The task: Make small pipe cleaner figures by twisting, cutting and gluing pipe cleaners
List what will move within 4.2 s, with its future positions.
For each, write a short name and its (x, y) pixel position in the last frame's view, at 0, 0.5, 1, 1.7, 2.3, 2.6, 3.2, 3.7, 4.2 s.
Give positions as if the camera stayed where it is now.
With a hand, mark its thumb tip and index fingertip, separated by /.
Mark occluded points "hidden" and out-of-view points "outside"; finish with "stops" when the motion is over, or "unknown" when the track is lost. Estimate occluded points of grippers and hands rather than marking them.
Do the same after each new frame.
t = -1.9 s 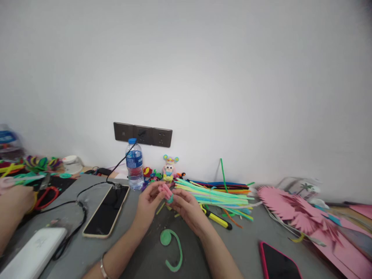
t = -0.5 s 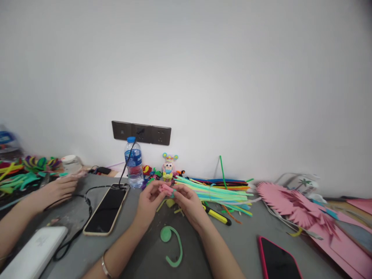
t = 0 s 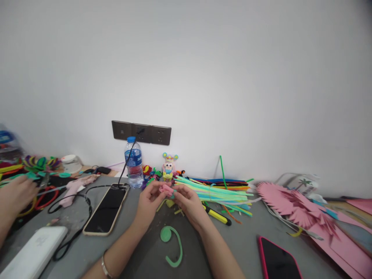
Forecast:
pink and teal pipe cleaner figure body: (167, 191) (168, 190) (168, 191) (169, 187) (160, 183) (160, 183) (161, 184) (158, 179) (155, 178)
left hand: (168, 191)/(167, 186) (169, 192)/(167, 187) (170, 192)/(167, 187) (169, 189)/(167, 187) (165, 187)/(158, 192) (162, 184)/(158, 192) (166, 188)/(159, 191) (159, 182)/(154, 177) (157, 181)/(154, 179)
right hand: (173, 192)/(172, 190) (173, 192)/(173, 190) (173, 192)/(173, 190) (179, 187)/(178, 180) (177, 187)/(175, 191) (178, 186)/(176, 190) (172, 193)/(168, 198) (173, 196)/(167, 196) (195, 181)/(189, 192)

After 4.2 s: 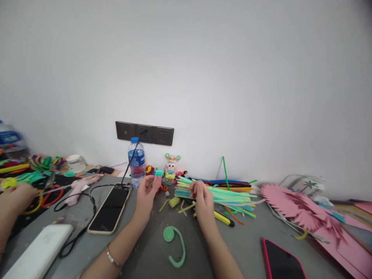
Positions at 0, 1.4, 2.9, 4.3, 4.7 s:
pink and teal pipe cleaner figure body: (158, 178) (161, 185) (173, 190) (181, 199) (180, 200)
small yellow pipe cleaner roll: (174, 202) (178, 192) (187, 187) (197, 192) (196, 196)
left hand: (160, 181)/(157, 178) (165, 188)/(154, 196) (172, 194)/(166, 197) (179, 205)/(172, 207) (179, 205)/(172, 207)
right hand: (198, 181)/(192, 193) (178, 191)/(180, 190) (187, 184)/(187, 182) (191, 183)/(195, 193) (198, 180)/(195, 196)

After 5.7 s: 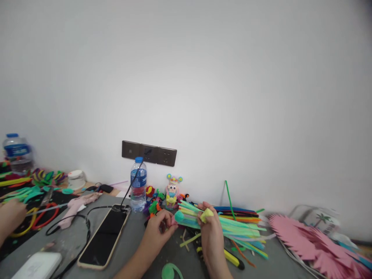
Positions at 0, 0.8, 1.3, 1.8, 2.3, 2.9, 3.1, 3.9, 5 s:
pink and teal pipe cleaner figure body: (177, 218) (178, 219) (180, 223) (181, 226) (174, 218) (162, 209) (166, 214) (166, 216) (164, 214)
small yellow pipe cleaner roll: (206, 215) (199, 210) (196, 211) (189, 214) (195, 216) (182, 220) (181, 220) (177, 215) (173, 211)
left hand: (176, 224)/(170, 228) (179, 225)/(171, 230) (182, 229)/(173, 233) (182, 229)/(173, 233) (179, 224)/(170, 221) (169, 211)/(169, 211) (173, 216)/(171, 216) (179, 221)/(172, 220) (174, 216)/(170, 211)
right hand: (205, 212)/(205, 204) (197, 207)/(198, 206) (198, 208)/(195, 204) (190, 213)/(189, 207) (195, 208)/(194, 203) (183, 216)/(183, 209) (182, 216)/(182, 214) (195, 211)/(192, 211) (191, 221)/(191, 223)

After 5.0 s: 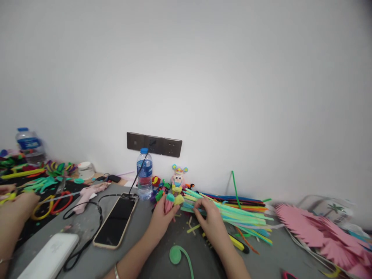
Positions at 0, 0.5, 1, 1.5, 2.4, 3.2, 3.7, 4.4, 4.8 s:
pink and teal pipe cleaner figure body: (169, 203) (169, 204) (170, 203) (167, 202) (176, 216) (175, 243) stops
small yellow pipe cleaner roll: (178, 200) (179, 202) (179, 202) (177, 200) (185, 209) (178, 210) (171, 214) (169, 212) (167, 211)
light green spiral pipe cleaner: (176, 255) (176, 255) (176, 255) (176, 256) (197, 208) (191, 209) (184, 211) stops
left hand: (180, 204)/(175, 200) (182, 206)/(176, 203) (180, 206)/(175, 200) (178, 202)/(173, 197) (177, 201)/(185, 203) (185, 213)/(184, 209) (185, 214)/(180, 218) (185, 213)/(179, 215) (184, 211)/(178, 214)
right hand: (196, 210)/(196, 211) (197, 209)/(195, 210) (194, 205)/(194, 200) (178, 266)/(177, 247) (195, 201)/(198, 209) (192, 202)/(189, 211) (185, 205)/(186, 213) (190, 202)/(191, 211) (188, 202)/(187, 201)

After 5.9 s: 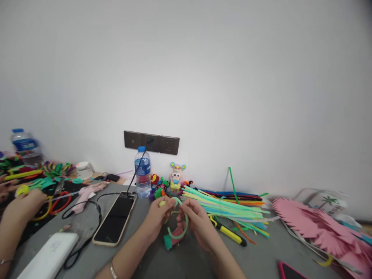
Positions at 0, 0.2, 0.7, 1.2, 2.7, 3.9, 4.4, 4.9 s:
small yellow pipe cleaner roll: (162, 204) (163, 205) (167, 209) (170, 213) (172, 201) hidden hidden hidden
light green spiral pipe cleaner: (176, 203) (176, 204) (177, 203) (184, 218) (184, 205) (180, 208) (176, 210) (172, 206)
left hand: (176, 199)/(171, 209) (177, 201)/(170, 210) (178, 202)/(172, 212) (186, 214)/(180, 217) (177, 203)/(178, 197) (183, 214)/(186, 200) (183, 209)/(184, 206) (175, 201)/(175, 207)
right hand: (181, 203)/(184, 211) (177, 207)/(180, 214) (177, 207)/(181, 212) (181, 215)/(188, 221) (188, 204)/(189, 212) (183, 207)/(188, 214) (177, 210)/(183, 216) (178, 207)/(180, 211)

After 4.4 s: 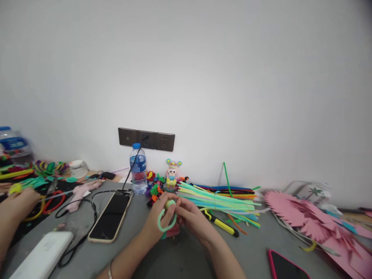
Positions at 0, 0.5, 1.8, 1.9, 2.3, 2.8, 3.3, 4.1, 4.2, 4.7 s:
left hand: (178, 205)/(179, 201) (170, 196)/(170, 202) (166, 200)/(170, 203) (166, 199)/(170, 204) (174, 208)/(177, 204) (167, 200)/(171, 203) (171, 205)/(172, 202) (173, 197)/(176, 195) stops
right hand: (172, 205)/(178, 211) (173, 202)/(175, 206) (168, 203)/(169, 211) (169, 203)/(171, 212) (173, 200)/(175, 208) (173, 199)/(173, 205) (171, 202)/(173, 205) (175, 199)/(178, 206) (174, 201)/(178, 207) (169, 203)/(175, 211)

